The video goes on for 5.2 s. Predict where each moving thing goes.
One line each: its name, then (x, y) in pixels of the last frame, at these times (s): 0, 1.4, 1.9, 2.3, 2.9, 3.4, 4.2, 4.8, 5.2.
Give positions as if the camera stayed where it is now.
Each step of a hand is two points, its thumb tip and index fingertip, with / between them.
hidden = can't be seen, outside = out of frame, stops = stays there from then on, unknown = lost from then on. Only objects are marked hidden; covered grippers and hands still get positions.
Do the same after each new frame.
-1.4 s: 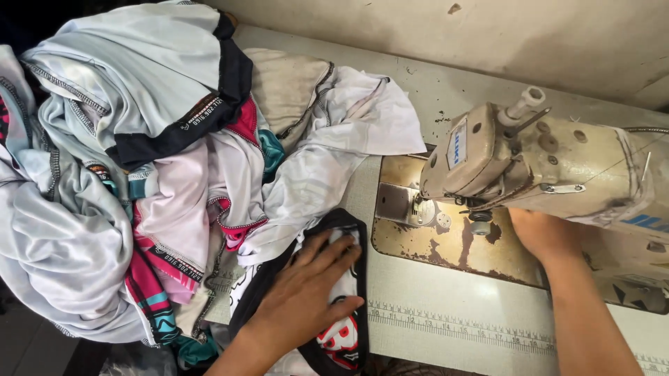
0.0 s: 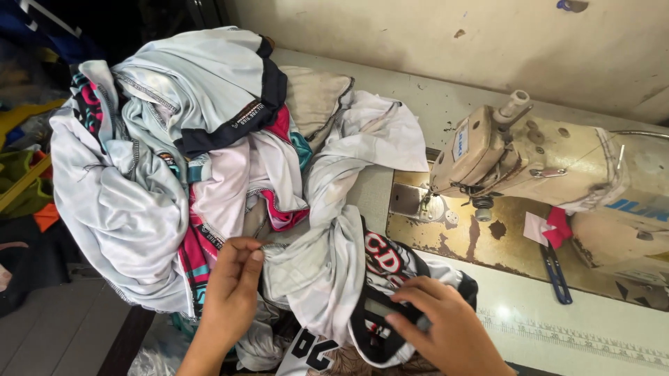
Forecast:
white printed jersey with black trim: (345, 256) (357, 255) (359, 255) (360, 260) (303, 238) (324, 238) (362, 273) (368, 261) (235, 182)
left hand: (258, 252)/(263, 248) (333, 272)/(334, 261) (320, 267)/(329, 244) (342, 336)/(356, 308) (221, 294)/(215, 274) (273, 282)/(276, 269) (302, 345)/(307, 313) (316, 309)/(331, 289) unknown
right hand: (390, 315)/(391, 299) (361, 270)/(362, 263) (503, 344)/(480, 333) (442, 350)/(423, 330) (361, 259)/(352, 249) (353, 257)/(366, 229) (461, 303)/(452, 323) (503, 313)/(485, 316) (247, 296)/(224, 253)

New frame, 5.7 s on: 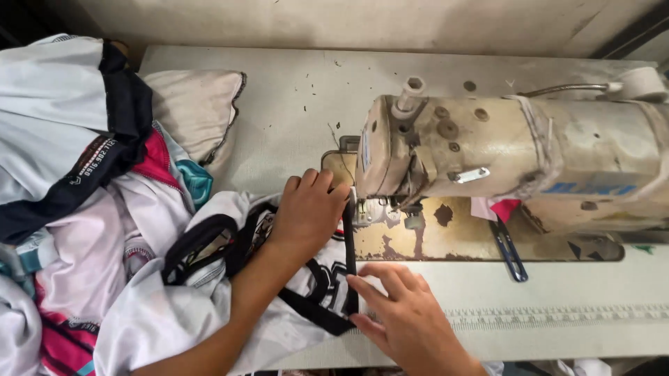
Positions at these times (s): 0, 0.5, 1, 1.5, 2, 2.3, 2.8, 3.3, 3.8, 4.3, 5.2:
white printed jersey with black trim: (235, 277) (244, 247) (259, 225) (262, 225) (260, 224) (260, 224) (254, 232) (255, 230) (256, 234) (257, 229) (260, 225)
left hand: (339, 201)/(339, 197) (343, 216)/(351, 187) (353, 196)/(363, 174) (354, 196)/(359, 190) (354, 197)/(360, 182) (350, 199)/(364, 174) (370, 226)/(358, 179) (371, 226)/(362, 177) (368, 230)/(364, 176) (368, 230)/(361, 178) (367, 225)/(356, 169)
right hand: (351, 318)/(350, 280) (364, 295)/(354, 257) (377, 269)/(365, 230) (376, 269)/(365, 234) (377, 272)/(364, 234) (375, 271)/(362, 234) (542, 255)/(541, 240) (577, 273)/(592, 246) unknown

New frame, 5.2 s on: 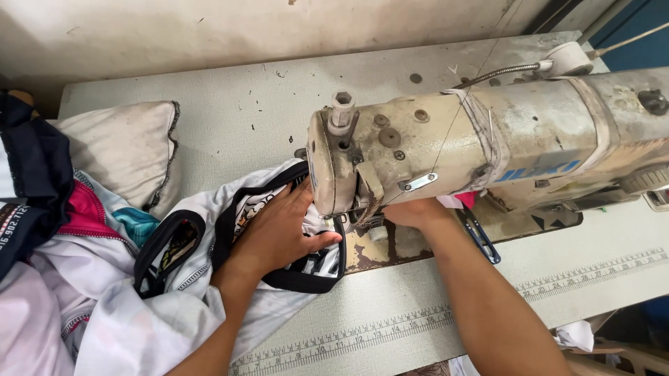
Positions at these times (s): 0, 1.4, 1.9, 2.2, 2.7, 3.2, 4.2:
white printed jersey with black trim: (219, 266) (198, 340) (241, 349) (240, 337) (238, 310) (235, 272) (242, 222)
left hand: (335, 244)/(314, 185) outside outside/(353, 353) (361, 307)/(356, 283) (334, 289)/(330, 260) (325, 241)/(320, 213) (296, 294)/(270, 284)
right hand: (392, 230)/(395, 223) outside/(321, 359) outside outside outside (363, 324)/(352, 319) (345, 261)/(339, 262)

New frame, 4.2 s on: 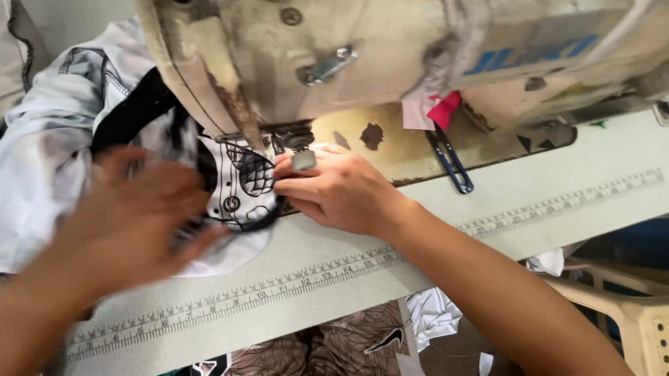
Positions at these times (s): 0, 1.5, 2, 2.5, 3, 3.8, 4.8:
white printed jersey with black trim: (136, 146) (143, 145) (132, 109) (156, 216) (131, 204) (139, 216) (145, 192)
left hand: (224, 233)/(198, 222) (262, 160)/(256, 112) (229, 180)/(227, 169) (273, 365)/(282, 329) (244, 278)/(214, 261) (301, 331)/(296, 328) (275, 219)/(262, 172)
right hand: (287, 192)/(280, 192) (289, 227)/(275, 222) (282, 195)/(273, 193) (291, 250)/(264, 251) (296, 293)/(293, 285) (310, 277)/(304, 268) (308, 259)/(309, 256)

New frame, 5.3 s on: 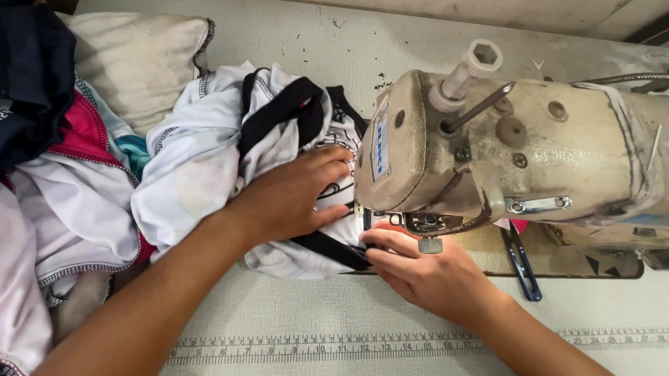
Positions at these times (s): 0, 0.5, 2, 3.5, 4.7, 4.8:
white printed jersey with black trim: (256, 167) (270, 215) (246, 173) (259, 294) (265, 201) (268, 192)
left hand: (344, 213)/(350, 173) outside (321, 167)/(291, 135) (391, 323)/(393, 276) (351, 223)/(355, 181) (350, 211)/(356, 169)
right hand: (377, 261)/(374, 258) (366, 292)/(366, 296) (373, 262)/(364, 253) outside (379, 305)/(365, 298) (376, 292)/(364, 286)

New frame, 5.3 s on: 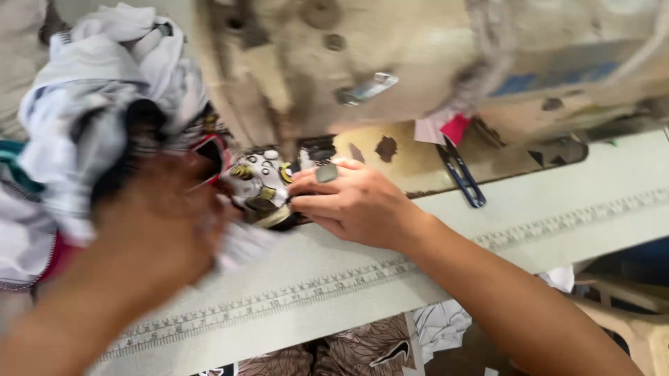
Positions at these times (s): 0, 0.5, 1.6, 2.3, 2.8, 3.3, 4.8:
white printed jersey with black trim: (152, 136) (192, 223) (167, 183) (165, 123) (156, 138) (159, 125) (119, 115)
left hand: (221, 231)/(222, 211) (340, 366)/(310, 351) (284, 212)/(277, 172) (269, 118)/(281, 85) (295, 212)/(272, 141) (296, 199)/(269, 124) (246, 165)/(207, 95)
right hand: (304, 209)/(296, 206) (313, 272)/(296, 275) (327, 292)/(313, 285) (300, 209)/(292, 203) (309, 236)/(295, 227) (385, 207)/(369, 187) unknown

